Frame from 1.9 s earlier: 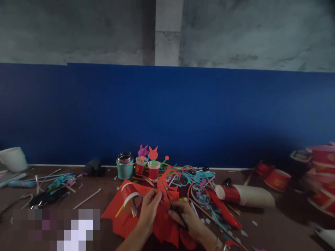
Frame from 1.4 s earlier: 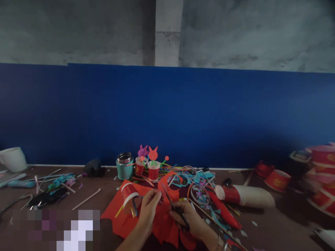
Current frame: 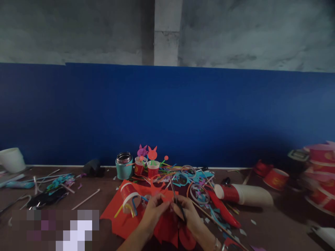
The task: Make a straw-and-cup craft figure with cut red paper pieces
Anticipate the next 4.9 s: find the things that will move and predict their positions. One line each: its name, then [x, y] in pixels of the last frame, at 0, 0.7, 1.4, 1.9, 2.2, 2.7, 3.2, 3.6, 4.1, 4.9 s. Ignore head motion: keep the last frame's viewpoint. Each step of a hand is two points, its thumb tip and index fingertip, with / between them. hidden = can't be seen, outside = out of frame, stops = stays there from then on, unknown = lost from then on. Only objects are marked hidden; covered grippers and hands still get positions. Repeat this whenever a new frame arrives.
black scissors: [176, 199] [170, 206] [170, 208] [170, 207] [170, 207] [170, 206] [171, 207] [171, 207] [174, 201] [181, 198]
cut red paper piece: [166, 197] [161, 192] [160, 191] [160, 192] [160, 192] [160, 191] [160, 192] [160, 194] [165, 198] [168, 198]
left hand: [171, 202]/[167, 205] [164, 195]/[162, 200] [164, 195]/[163, 198] [164, 195]/[163, 198] [163, 195]/[162, 198] [163, 194]/[162, 198] [163, 193]/[162, 197] [163, 194]/[160, 200] [164, 196]/[161, 202] [171, 201]/[168, 205]
right hand: [167, 206]/[171, 209] [164, 213]/[164, 212] [161, 215]/[165, 216] [162, 213]/[166, 215] [163, 212]/[167, 216] [162, 213]/[169, 217] [162, 214]/[170, 217] [165, 214]/[170, 217] [167, 207]/[171, 212] [174, 197]/[175, 202]

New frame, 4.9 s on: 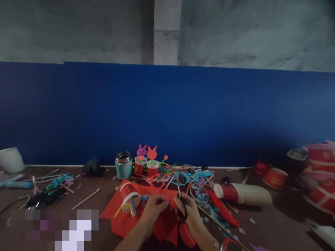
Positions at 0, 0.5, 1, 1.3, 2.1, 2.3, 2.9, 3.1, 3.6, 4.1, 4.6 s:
black scissors: [181, 197] [177, 201] [169, 207] stops
cut red paper piece: [168, 198] [167, 196] [162, 194] [162, 193] [162, 193] [162, 193] [162, 193] stops
left hand: [170, 201]/[167, 204] [168, 198]/[165, 202] [161, 193]/[160, 196] [162, 193]/[161, 196] [162, 193]/[161, 195] [162, 192]/[161, 196] [162, 192]/[160, 196] [163, 193]/[161, 199] [164, 194]/[162, 198] [165, 196]/[162, 201] [166, 197]/[161, 203]
right hand: [173, 197]/[174, 202] [168, 202]/[170, 206] [162, 215]/[166, 216] [161, 216]/[166, 216] [162, 212]/[166, 217] [162, 212]/[168, 217] [161, 213]/[167, 217] [162, 213]/[167, 217] [162, 213]/[166, 218] [162, 211]/[166, 217] [163, 211]/[166, 215]

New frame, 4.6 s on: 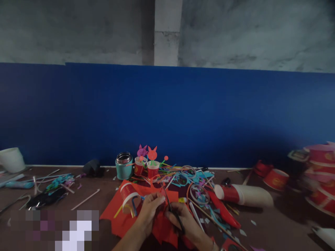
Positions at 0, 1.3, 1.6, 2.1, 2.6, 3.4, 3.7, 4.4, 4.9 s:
black scissors: [171, 208] [171, 210] [173, 212] [175, 202] [174, 202] [170, 209] [171, 209] [181, 204] [190, 208]
left hand: [166, 197]/[161, 204] [164, 199]/[161, 202] [163, 201]/[160, 203] [169, 211]/[166, 208] [166, 197]/[163, 202] [165, 196]/[163, 200] [165, 197]/[163, 200] [170, 211]/[173, 212] [157, 207]/[164, 200]
right hand: [163, 212]/[166, 216] [165, 215]/[168, 219] [168, 218]/[171, 223] [168, 207]/[171, 209] [166, 207]/[169, 209] [164, 214]/[166, 215] [163, 214]/[166, 216] [176, 208]/[176, 209] [193, 218]/[192, 220]

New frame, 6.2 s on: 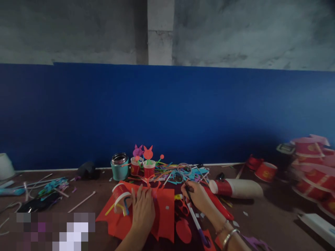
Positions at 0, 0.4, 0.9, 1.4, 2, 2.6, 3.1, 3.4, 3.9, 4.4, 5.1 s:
black scissors: [187, 190] [175, 193] [176, 193] [163, 206] [163, 205] [163, 206] [163, 206] stops
cut red paper piece: [154, 190] [156, 185] [162, 193] [156, 185] [157, 186] stops
left hand: [148, 199]/[152, 190] [153, 192]/[151, 187] [159, 193]/[159, 195] [152, 192]/[152, 197] [155, 192]/[155, 197] [155, 192]/[157, 199] [155, 192]/[157, 201] stops
right hand: [182, 190]/[181, 191] [168, 195]/[168, 194] [168, 194]/[168, 193] [155, 212]/[157, 214] [156, 212]/[157, 213] [157, 212]/[157, 213] [157, 212]/[157, 213] [157, 211]/[158, 215] [156, 211]/[159, 215] [157, 211]/[158, 211] [158, 208]/[160, 212]

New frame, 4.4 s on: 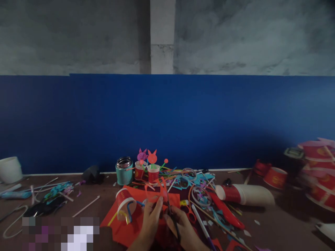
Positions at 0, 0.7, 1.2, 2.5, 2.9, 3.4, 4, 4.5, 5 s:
right hand: [163, 217]/[164, 217] [163, 213]/[166, 219] [164, 212]/[168, 219] [164, 214]/[170, 221] [164, 218]/[168, 225] [165, 218]/[169, 223] stops

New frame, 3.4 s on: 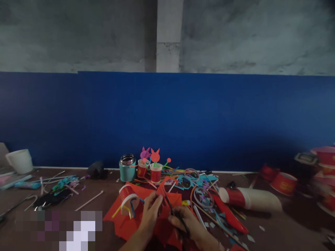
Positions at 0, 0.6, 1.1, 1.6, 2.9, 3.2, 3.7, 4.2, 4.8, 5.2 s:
cut red paper piece: [162, 190] [162, 191] [164, 192] [168, 195] [169, 208] [169, 210] [169, 213] [170, 197] [168, 196] [168, 200]
left hand: [163, 195]/[163, 204] [163, 195]/[163, 204] [164, 195]/[163, 207] [165, 196]/[163, 207] [167, 204]/[164, 212] [166, 206]/[163, 212] [164, 205]/[162, 214] [162, 193]/[163, 200] stops
right hand: [167, 216]/[170, 222] [166, 217]/[171, 222] [166, 218]/[169, 221] [169, 218]/[170, 221] [176, 222]/[175, 221] [176, 222]/[176, 222] [177, 222]/[177, 223] [171, 211]/[179, 188] [166, 219]/[167, 216] [166, 219]/[170, 219]

